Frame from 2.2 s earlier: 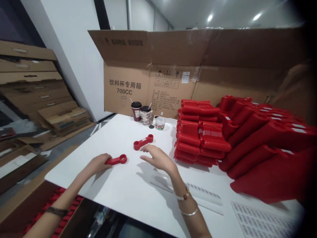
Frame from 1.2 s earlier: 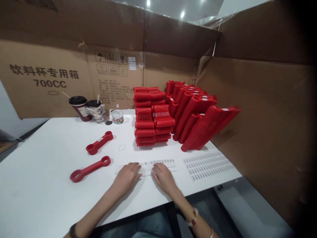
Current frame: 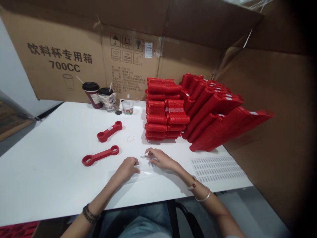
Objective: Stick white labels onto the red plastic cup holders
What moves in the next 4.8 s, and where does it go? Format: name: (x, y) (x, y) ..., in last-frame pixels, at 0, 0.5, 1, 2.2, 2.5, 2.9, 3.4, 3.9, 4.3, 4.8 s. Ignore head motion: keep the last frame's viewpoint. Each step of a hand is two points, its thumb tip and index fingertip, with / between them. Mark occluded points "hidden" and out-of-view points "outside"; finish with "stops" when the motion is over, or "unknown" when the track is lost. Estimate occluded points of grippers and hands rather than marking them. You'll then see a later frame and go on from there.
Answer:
bunch of red plastic cup holders: (101, 155) (101, 155) (101, 155) (98, 151) (131, 136) (144, 125) (144, 120) (143, 121) stops
glossy, mostly used label backing sheet: (143, 171) (143, 171) (144, 170) (149, 165) stops
small white barcode label: hidden hidden hidden hidden (124, 121) (153, 104) (162, 104) (158, 107) stops
left hand: (138, 170)/(137, 170) (138, 170)/(137, 170) (141, 169)/(140, 168) (101, 154)/(100, 156) (134, 142)/(131, 141) (138, 127)/(140, 128) (141, 120)/(141, 125) stops
right hand: (150, 161)/(145, 155) (153, 161)/(147, 147) (156, 163)/(154, 141) (140, 151)/(141, 133) (135, 122)/(148, 103) (159, 110)/(174, 96) (156, 113)/(174, 100) (151, 117)/(166, 102) (150, 117)/(164, 102) (150, 117)/(161, 103)

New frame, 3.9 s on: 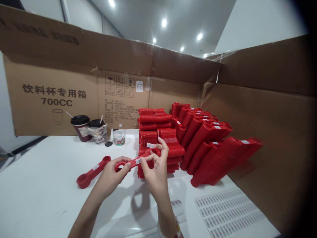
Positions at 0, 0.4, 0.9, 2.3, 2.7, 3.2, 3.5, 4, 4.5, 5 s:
bunch of red plastic cup holders: (134, 163) (133, 163) (132, 162) (141, 199) (140, 200) (136, 168) (131, 159) stops
small white barcode label: (138, 161) (137, 160) (137, 160) hidden hidden (145, 169) (137, 156) (136, 157) stops
small white barcode label: (150, 145) (149, 145) (148, 145) hidden hidden (155, 157) (144, 147) stops
small white barcode label: hidden hidden hidden hidden hidden (172, 141) (155, 136) (153, 136) (153, 137) (151, 137)
small white barcode label: hidden hidden hidden hidden hidden (183, 137) (160, 129) (154, 131) (152, 132) (150, 133)
left hand: (133, 162)/(133, 165) (132, 161)/(132, 164) (131, 163)/(131, 165) (137, 208)/(140, 210) (136, 208)/(139, 212) (134, 163)/(134, 163) (127, 159)/(128, 161) stops
right hand: (143, 157)/(158, 139) (142, 157)/(156, 139) (141, 157)/(154, 140) (161, 209)/(154, 186) outside/(168, 191) (150, 167)/(181, 142) (141, 154)/(160, 133) (139, 155)/(154, 135) (140, 156)/(153, 136) (139, 156)/(152, 139)

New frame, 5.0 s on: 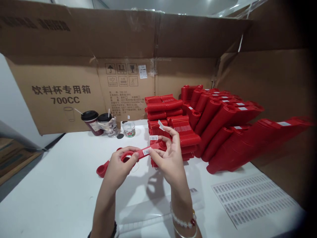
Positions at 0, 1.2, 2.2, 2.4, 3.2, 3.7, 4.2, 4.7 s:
bunch of red plastic cup holders: (142, 153) (141, 154) (143, 153) (148, 156) (155, 152) (160, 168) (162, 171) (146, 153)
small white barcode label: (147, 151) (146, 150) (147, 151) (151, 153) (158, 147) (163, 164) (163, 164) (139, 140)
small white barcode label: (154, 138) (153, 139) hidden hidden (171, 131) (167, 131) (162, 139) (156, 148)
small white barcode label: (161, 128) hidden hidden (168, 125) (184, 120) (179, 120) (182, 118) (170, 130)
small white barcode label: (160, 123) hidden (178, 117) (182, 116) (193, 117) (191, 116) (189, 116) (176, 120)
left hand: (140, 152)/(141, 153) (138, 153)/(139, 153) (137, 153)/(138, 152) (142, 155)/(145, 153) (154, 160)/(157, 155) (155, 176)/(159, 161) (157, 179)/(160, 170) (145, 154)/(148, 157)
right hand: (150, 149)/(164, 129) (152, 149)/(155, 131) (155, 142)/(172, 123) (165, 138)/(183, 121) (180, 134)/(193, 121) (175, 139)/(185, 121) (179, 143)/(191, 123) (162, 146)/(177, 125)

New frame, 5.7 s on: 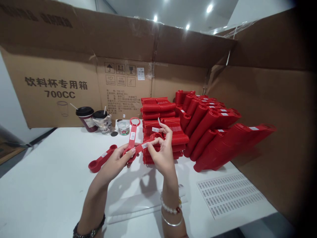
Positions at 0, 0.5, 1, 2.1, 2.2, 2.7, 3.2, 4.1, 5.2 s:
bunch of red plastic cup holders: (137, 148) (137, 148) (135, 147) (134, 142) (135, 142) (144, 154) (136, 142) (136, 142) (127, 139)
small white barcode label: (132, 136) (133, 136) (130, 134) (126, 132) (127, 132) (142, 148) (131, 134) (132, 135) (120, 131)
small white barcode label: (145, 145) (145, 146) (141, 143) (141, 138) (141, 139) (147, 151) (136, 136) (137, 136) (126, 132)
small white barcode label: (156, 130) (155, 130) (153, 127) (167, 123) (168, 123) (172, 122) (147, 143) (142, 145) (135, 138)
small white barcode label: (159, 121) (157, 122) (152, 121) (186, 118) (187, 118) (185, 119) (165, 120) (157, 125) (165, 118)
left hand: (137, 148)/(136, 155) (137, 148)/(138, 151) (135, 146)/(137, 150) (132, 144)/(127, 131) (132, 144)/(124, 128) (138, 163)/(142, 145) (131, 146)/(128, 132) (133, 146)/(129, 132) (122, 144)/(117, 128)
right hand: (149, 143)/(159, 125) (150, 143)/(158, 125) (148, 142)/(152, 124) (162, 135)/(185, 122) (163, 136)/(185, 122) (166, 141)/(185, 123) (152, 142)/(165, 125) (146, 142)/(157, 129) (151, 135)/(166, 120)

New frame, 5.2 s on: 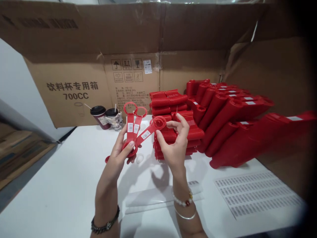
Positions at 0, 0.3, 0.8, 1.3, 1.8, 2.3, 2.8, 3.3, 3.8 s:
bunch of red plastic cup holders: (138, 136) (137, 133) (144, 135) (148, 138) (150, 136) (151, 139) (147, 138) (146, 138) (142, 136)
small white barcode label: (130, 128) (129, 126) (140, 131) (143, 134) (143, 132) (142, 131) (141, 130) (141, 131) (136, 129)
small white barcode label: (136, 128) (135, 127) (144, 131) (148, 134) (149, 133) (147, 132) (147, 132) (147, 133) (141, 131)
small white barcode label: (146, 134) (145, 132) (149, 133) (152, 138) (154, 138) hidden hidden hidden hidden
small white barcode label: (177, 111) (174, 109) (172, 109) (186, 112) (182, 115) (171, 118) (154, 140) (153, 141) (148, 138)
left hand: (133, 141)/(127, 125) (134, 139)/(126, 123) (142, 145)/(138, 126) (143, 148)/(142, 129) (145, 147)/(146, 151) (145, 145)/(145, 152) (146, 143)/(142, 152) (145, 144)/(141, 152) (142, 142)/(140, 149)
right hand: (162, 131)/(178, 113) (158, 134)/(172, 114) (149, 135)/(170, 113) (171, 127)/(185, 117) (172, 127)/(182, 120) (171, 130)/(174, 122) (156, 138)/(158, 141) (155, 139)/(157, 142) (150, 136)/(153, 136)

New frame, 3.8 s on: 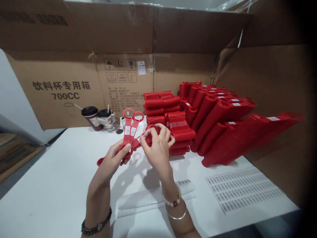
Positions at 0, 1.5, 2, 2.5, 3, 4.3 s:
bunch of red plastic cup holders: (133, 138) (158, 178) (158, 178) (140, 169) (121, 131) (156, 181)
small white barcode label: (127, 130) (151, 180) (151, 180) (129, 172) hidden (147, 182)
small white barcode label: (133, 132) (154, 177) (155, 178) (135, 167) hidden (151, 179)
small white barcode label: (140, 139) (163, 175) (163, 176) (150, 164) hidden (158, 177)
left hand: (133, 143)/(132, 151) (161, 187)/(163, 188) (161, 187)/(163, 191) (143, 185)/(147, 179) (116, 146)/(121, 148) (155, 187)/(157, 187)
right hand: (142, 137)/(145, 136) (180, 178)/(175, 169) (183, 177)/(179, 158) (197, 172)/(216, 153) (173, 143)/(192, 123) (183, 180)/(177, 160)

